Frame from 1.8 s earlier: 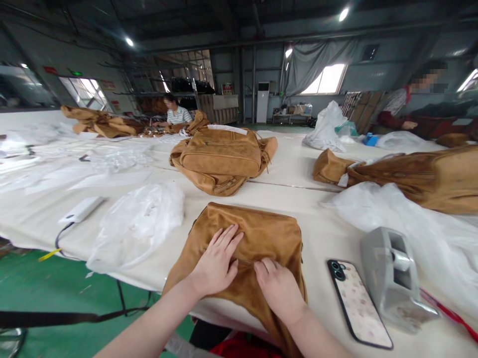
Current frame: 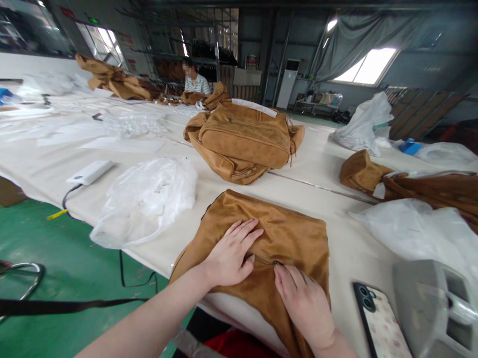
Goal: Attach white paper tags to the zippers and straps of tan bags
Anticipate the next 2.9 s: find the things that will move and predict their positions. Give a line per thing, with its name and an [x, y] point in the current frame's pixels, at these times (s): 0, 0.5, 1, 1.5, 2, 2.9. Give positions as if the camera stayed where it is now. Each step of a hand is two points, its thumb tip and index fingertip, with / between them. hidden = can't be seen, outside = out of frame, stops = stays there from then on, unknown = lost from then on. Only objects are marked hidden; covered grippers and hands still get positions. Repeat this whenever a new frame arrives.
right hand: [283, 276]/[276, 267] [289, 282]/[279, 272] [283, 276]/[277, 271] [288, 279]/[278, 271] [294, 279]/[283, 274] unknown

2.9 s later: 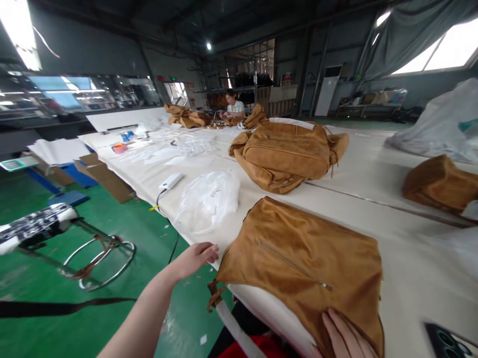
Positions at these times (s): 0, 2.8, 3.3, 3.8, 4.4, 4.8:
tan leather shoulder bag: hidden [336, 262] [337, 269] [332, 289] [327, 280] [327, 279]
white paper strip: hidden hidden hidden hidden [204, 337] [227, 311]

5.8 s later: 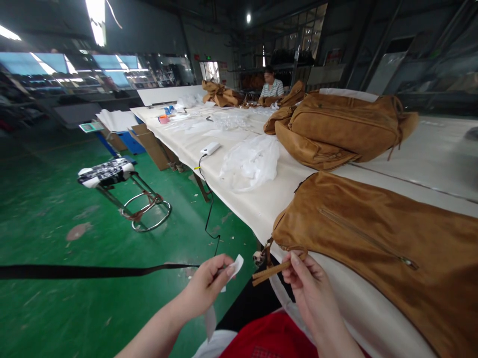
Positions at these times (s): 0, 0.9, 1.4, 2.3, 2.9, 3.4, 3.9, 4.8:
tan leather shoulder bag: [381, 241] [383, 238] [382, 239] [382, 241] [383, 239] [385, 239] [384, 240] [388, 248]
white paper strip: [228, 274] [240, 274] [249, 273] [256, 264] [270, 254] [273, 250] [273, 248] [260, 272]
left hand: [236, 272]/[234, 280] [244, 273]/[237, 284] [256, 271]/[250, 280] [258, 264]/[252, 279] [272, 255]/[270, 266] [276, 250]/[274, 262] [274, 247]/[274, 257] [277, 251]/[274, 268]
right hand: [293, 257]/[288, 259] [289, 258]/[287, 259] [263, 263]/[260, 264] [271, 253]/[268, 262] [285, 248]/[284, 258] [286, 250]/[279, 258] [279, 250]/[270, 255] [279, 251]/[280, 265]

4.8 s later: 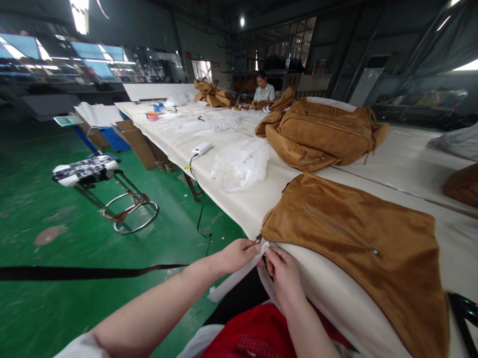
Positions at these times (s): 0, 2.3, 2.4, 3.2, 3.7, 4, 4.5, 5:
tan leather shoulder bag: [357, 239] [352, 232] [353, 234] [347, 227] [348, 230] [349, 232] stops
white paper strip: [248, 266] [264, 246] [263, 248] [262, 250] [254, 263] [256, 260] [261, 254] [258, 259]
left hand: [264, 246]/[261, 262] [268, 252]/[260, 264] [267, 251]/[260, 265] [262, 248]/[257, 264] [261, 253]/[256, 269] [261, 251]/[257, 269] [251, 267]/[255, 268] [259, 255]/[252, 267]

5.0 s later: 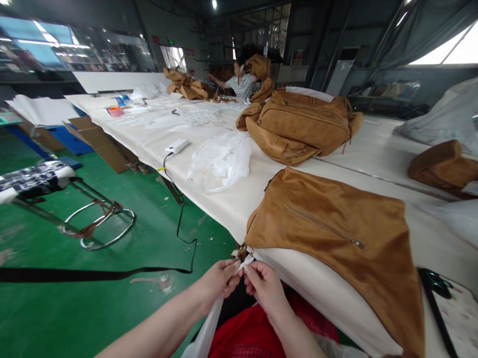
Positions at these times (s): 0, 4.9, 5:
tan leather shoulder bag: [335, 227] hidden [334, 257]
left hand: [245, 262]/[238, 274] [251, 207]/[248, 210] [251, 211]/[249, 210]

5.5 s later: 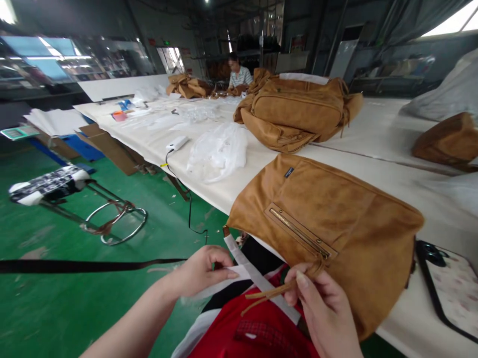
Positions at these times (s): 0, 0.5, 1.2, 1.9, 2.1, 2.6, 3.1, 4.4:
tan leather shoulder bag: [329, 227] [328, 229] [323, 222] [317, 222] [318, 220] [318, 220] [319, 221] [319, 224]
white paper strip: [224, 276] [230, 291] [247, 275] [276, 257] [290, 257] [306, 258] [312, 257] [310, 260]
left hand: [239, 275]/[231, 281] [235, 292]/[229, 300] [250, 277]/[248, 282] [278, 258]/[273, 267] [291, 259]/[286, 267] [312, 258]/[305, 265] [322, 257]/[314, 269] [309, 267]/[318, 276]
right hand: [300, 273]/[292, 277] [309, 270]/[305, 266] [270, 268]/[266, 269] [298, 277]/[297, 283] [320, 280]/[317, 288] [316, 278]/[310, 289] [323, 269]/[304, 263] [321, 259]/[310, 272]

